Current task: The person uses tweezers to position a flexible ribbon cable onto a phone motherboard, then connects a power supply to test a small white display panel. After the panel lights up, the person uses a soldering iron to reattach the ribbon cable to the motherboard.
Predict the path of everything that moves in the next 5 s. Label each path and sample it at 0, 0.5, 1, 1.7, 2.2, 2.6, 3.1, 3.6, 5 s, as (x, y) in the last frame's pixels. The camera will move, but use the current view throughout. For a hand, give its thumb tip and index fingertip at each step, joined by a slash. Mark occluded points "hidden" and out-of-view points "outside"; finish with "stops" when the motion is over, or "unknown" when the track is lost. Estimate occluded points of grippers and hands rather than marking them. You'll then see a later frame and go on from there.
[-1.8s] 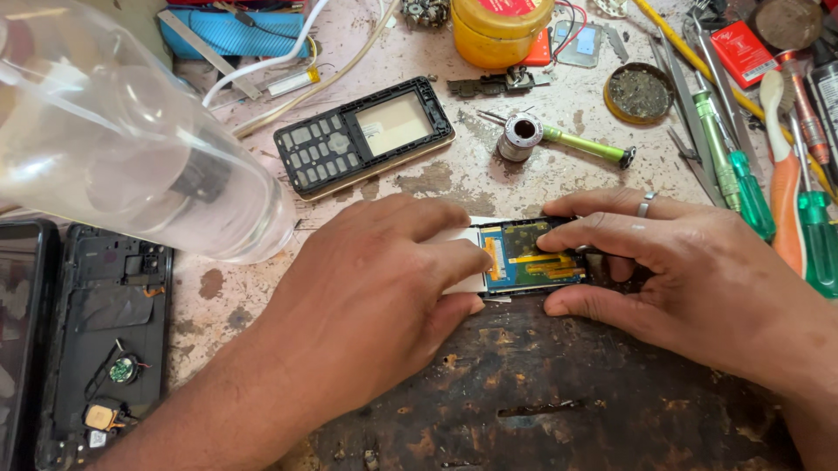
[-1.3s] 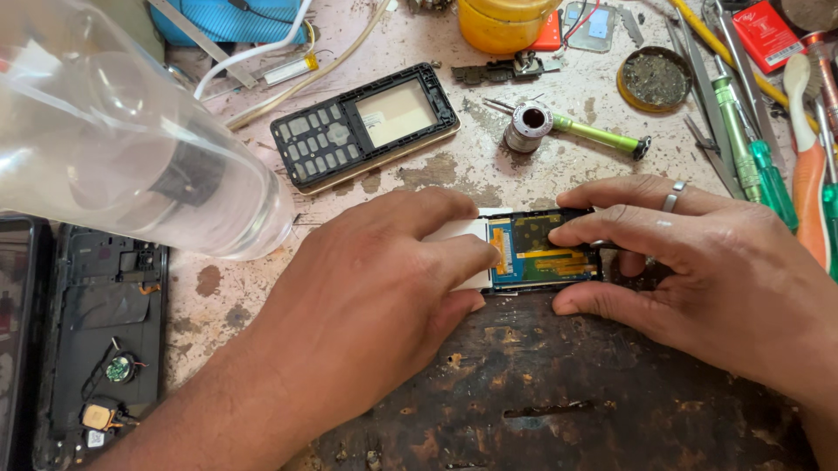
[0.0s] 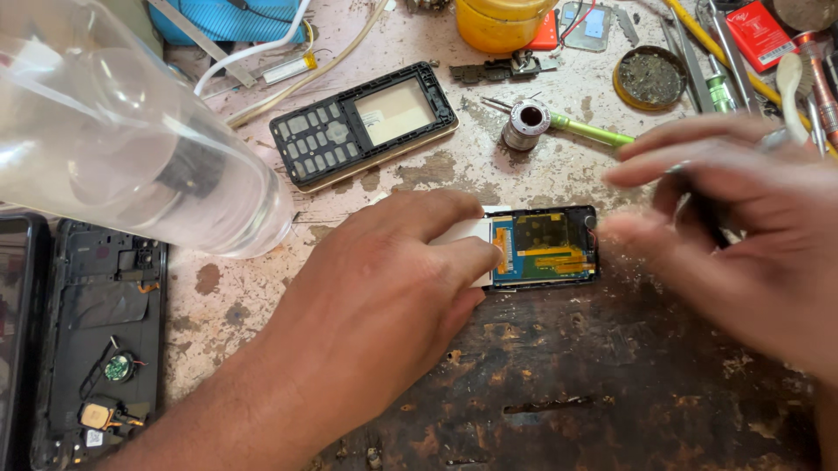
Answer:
phone motherboard in black frame: (511, 249) (514, 245) (516, 243) (514, 243) (507, 240) (537, 271) stops
white display panel with red stamp and ribbon cable: (467, 250) (470, 247) (476, 246) (471, 244) (467, 241) (493, 270) stops
black metal tweezers: (703, 213) (775, 238) (741, 218) (664, 296) (649, 288) (710, 327) (721, 352) (697, 362) (685, 358)
left hand: (474, 300)/(490, 258) (473, 294)/(483, 259) (479, 293)/(479, 262) (481, 292)/(489, 258) (474, 287)/(477, 247) (504, 335)/(505, 288) (492, 320)/(496, 289) (497, 324)/(507, 285) (501, 322)/(511, 286)
right hand: (621, 227)/(631, 188) (725, 238)/(701, 220) (633, 215)/(641, 171) (573, 293)/(570, 210) (559, 285)/(561, 206) (597, 320)/(595, 240) (626, 323)/(590, 285) (584, 341)/(584, 313) (582, 342)/(586, 309)

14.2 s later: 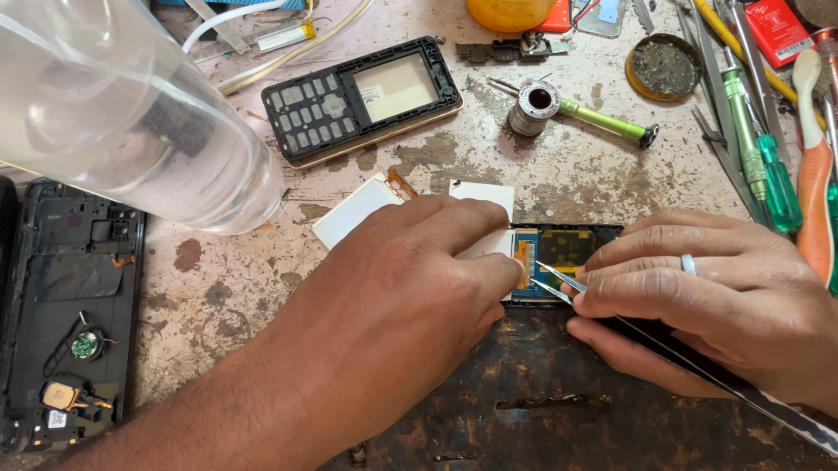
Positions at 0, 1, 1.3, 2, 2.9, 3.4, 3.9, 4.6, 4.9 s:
left hand: (487, 318)/(494, 288) (488, 312)/(476, 291) (485, 311)/(476, 284) (489, 310)/(480, 283) (488, 305)/(478, 289) (489, 303)/(480, 284) stops

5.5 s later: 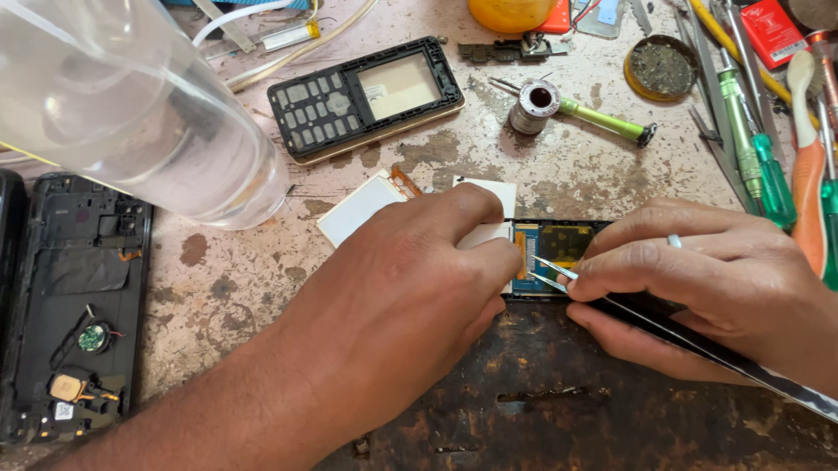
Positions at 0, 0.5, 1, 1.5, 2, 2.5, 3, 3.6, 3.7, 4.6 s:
phone motherboard in black frame: (534, 259) (541, 261) (651, 237) (642, 190) (632, 185) (628, 186) (620, 180) hidden hidden (629, 183)
white display panel with red stamp and ribbon cable: (484, 246) (487, 250) (519, 240) (471, 117) (578, 288) stops
black metal tweezers: (683, 339) (658, 283) (800, 249) (760, 189) (729, 185) (686, 264) (659, 266) (572, 215) (596, 231) (587, 216)
plain white display panel with orange ribbon: (361, 209) (361, 209) (361, 209) (361, 209) (361, 209) (384, 205) (391, 204) (400, 203) (400, 203) hidden
left hand: (490, 302)/(491, 271) (490, 315)/(484, 278) (528, 294)/(545, 234) (490, 147)/(486, 71) (574, 317)/(590, 253) (416, 218)/(389, 158) (395, 241)/(454, 196) (201, 211)/(209, 176) (184, 185)/(189, 147) (443, 205)/(459, 181)
right hand: (586, 314)/(584, 277) (580, 340)/(590, 248) (639, 277)/(667, 205) (624, 226)/(648, 141) (611, 234)/(644, 153) (595, 236)/(588, 190) (576, 229)/(570, 204) (571, 187)/(531, 145) (571, 177)/(530, 146) outside

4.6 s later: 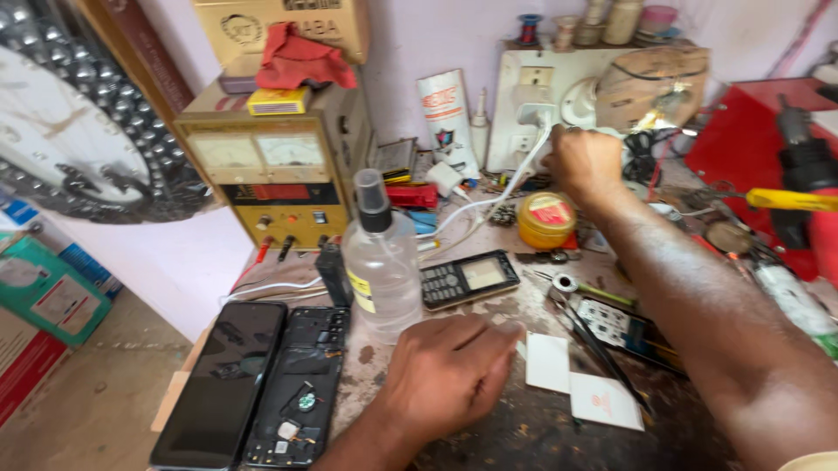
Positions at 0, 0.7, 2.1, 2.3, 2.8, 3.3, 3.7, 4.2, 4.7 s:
left hand: (504, 351)/(515, 333) (508, 337)/(522, 319) (500, 333)/(513, 314) (504, 334)/(517, 315) (503, 338)/(515, 316) (504, 333)/(519, 313) (499, 338)/(514, 317) (293, 232)/(269, 240) (273, 267)/(257, 265)
right hand: (526, 151)/(550, 132) (547, 166)/(555, 156) (510, 160)/(542, 154) (507, 164)/(542, 158) (505, 168)/(533, 158) (505, 162)/(533, 154) (498, 163)/(536, 152) (532, 189)/(561, 171) (553, 216)/(575, 187)

